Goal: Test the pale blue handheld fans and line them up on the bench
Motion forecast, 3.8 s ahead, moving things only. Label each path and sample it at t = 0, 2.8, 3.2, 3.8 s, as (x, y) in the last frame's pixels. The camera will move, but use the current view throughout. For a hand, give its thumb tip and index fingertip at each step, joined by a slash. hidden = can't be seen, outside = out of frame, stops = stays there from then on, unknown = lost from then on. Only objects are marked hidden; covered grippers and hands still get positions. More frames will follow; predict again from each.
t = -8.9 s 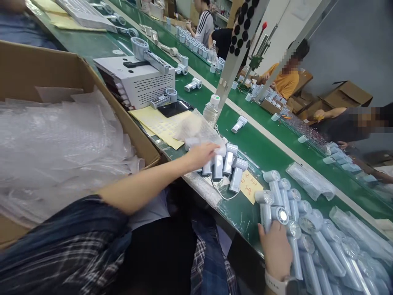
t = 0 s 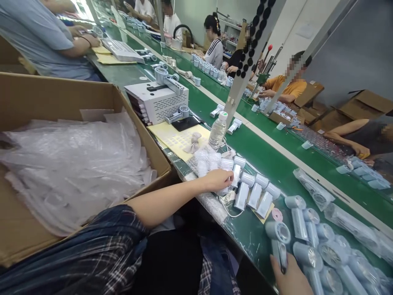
pale blue handheld fan: (310, 266) (309, 262) (306, 263) (278, 223)
clear bubble wrap bag: (206, 165) (278, 164) stops
clear bubble wrap bag: hidden hidden (231, 160) (218, 157)
right hand: (269, 247)/(274, 250) (312, 276)/(319, 273) (302, 274)/(315, 293) (275, 233)/(274, 230)

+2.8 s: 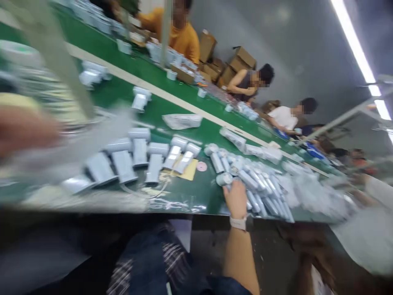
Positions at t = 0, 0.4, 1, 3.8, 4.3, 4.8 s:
pale blue handheld fan: (225, 181) (226, 182) (198, 172) hidden hidden hidden
pale blue handheld fan: (214, 157) (214, 157) (214, 157) (210, 150) (207, 156) (148, 159)
clear bubble wrap bag: hidden (125, 135) (95, 137) hidden hidden hidden
right hand: (228, 187)/(231, 183) (225, 190)/(233, 193) (196, 180)/(199, 178) (213, 159)/(219, 156) (205, 164)/(213, 163) (160, 171)/(168, 158)

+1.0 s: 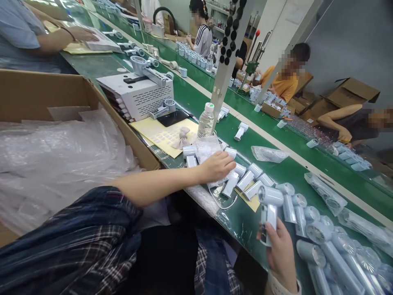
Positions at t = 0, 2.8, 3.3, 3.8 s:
pale blue handheld fan: (287, 200) (284, 192) (279, 196) (234, 179)
right hand: (266, 220)/(265, 218) (284, 203)/(291, 202) (272, 203)/(281, 207) (237, 192)/(243, 182)

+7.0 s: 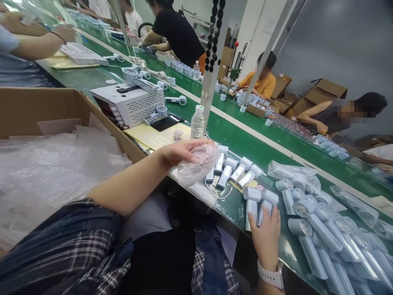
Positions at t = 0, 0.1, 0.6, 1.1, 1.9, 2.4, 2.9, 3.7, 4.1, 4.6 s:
pale blue handheld fan: (252, 205) (253, 206) (253, 206) (253, 206) (253, 206) (253, 206) (253, 206) (226, 189) (197, 173) (202, 158)
pale blue handheld fan: (267, 204) (266, 208) (266, 208) (266, 208) (266, 208) (266, 208) (266, 208) (243, 180) (209, 165) (216, 156)
pale blue handheld fan: hidden hidden (316, 221) (315, 214) (234, 182) (222, 168) (269, 152) (263, 156) stops
clear bubble wrap bag: (198, 166) (213, 166) (218, 154) (212, 152) (218, 151) (218, 168) (269, 152) (263, 156) stops
white charging cable: (220, 197) (220, 197) (220, 197) (220, 197) (220, 197) (220, 197) (220, 197) (221, 198) (221, 198) (206, 193)
left hand: (206, 157)/(214, 154) (212, 153)/(220, 151) (225, 168)/(228, 165) (220, 172)/(220, 172) (220, 179)/(238, 174) (227, 147)/(234, 127) (191, 152)/(181, 145) (225, 206)/(235, 190) (193, 172)/(206, 177) (189, 149)/(207, 162)
right hand: (252, 213)/(262, 207) (267, 214)/(276, 207) (318, 237)/(332, 232) (320, 226)/(323, 225) (226, 187)/(229, 183) (228, 170)/(227, 172) (259, 151)/(262, 151) (224, 205)/(233, 193) (229, 188)/(230, 190) (205, 192)/(204, 198)

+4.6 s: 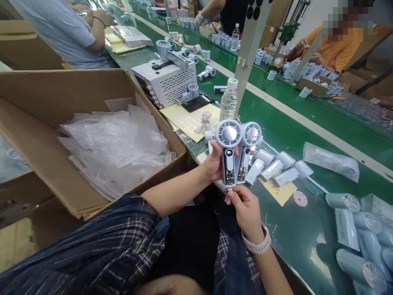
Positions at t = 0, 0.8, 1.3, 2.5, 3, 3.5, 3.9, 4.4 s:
pale blue handheld fan: (228, 150) (217, 146) (216, 137) (216, 169) (198, 164) (214, 162) (228, 172) (226, 170)
pale blue handheld fan: (247, 149) (237, 145) (231, 134) (239, 173) (225, 162) (264, 186) (258, 185) (253, 183)
white charging cable: (228, 191) (235, 185) (236, 182) (243, 195) (243, 195) hidden hidden hidden
left hand: (212, 138)/(234, 155) (203, 133)/(226, 156) (200, 132)/(224, 147) (204, 152)/(227, 177) (185, 149)/(213, 171) (219, 169)/(228, 170) (232, 194)/(231, 180) (229, 189)/(229, 176)
right hand: (228, 190)/(225, 196) (234, 181)/(228, 191) (240, 190)/(236, 198) unknown

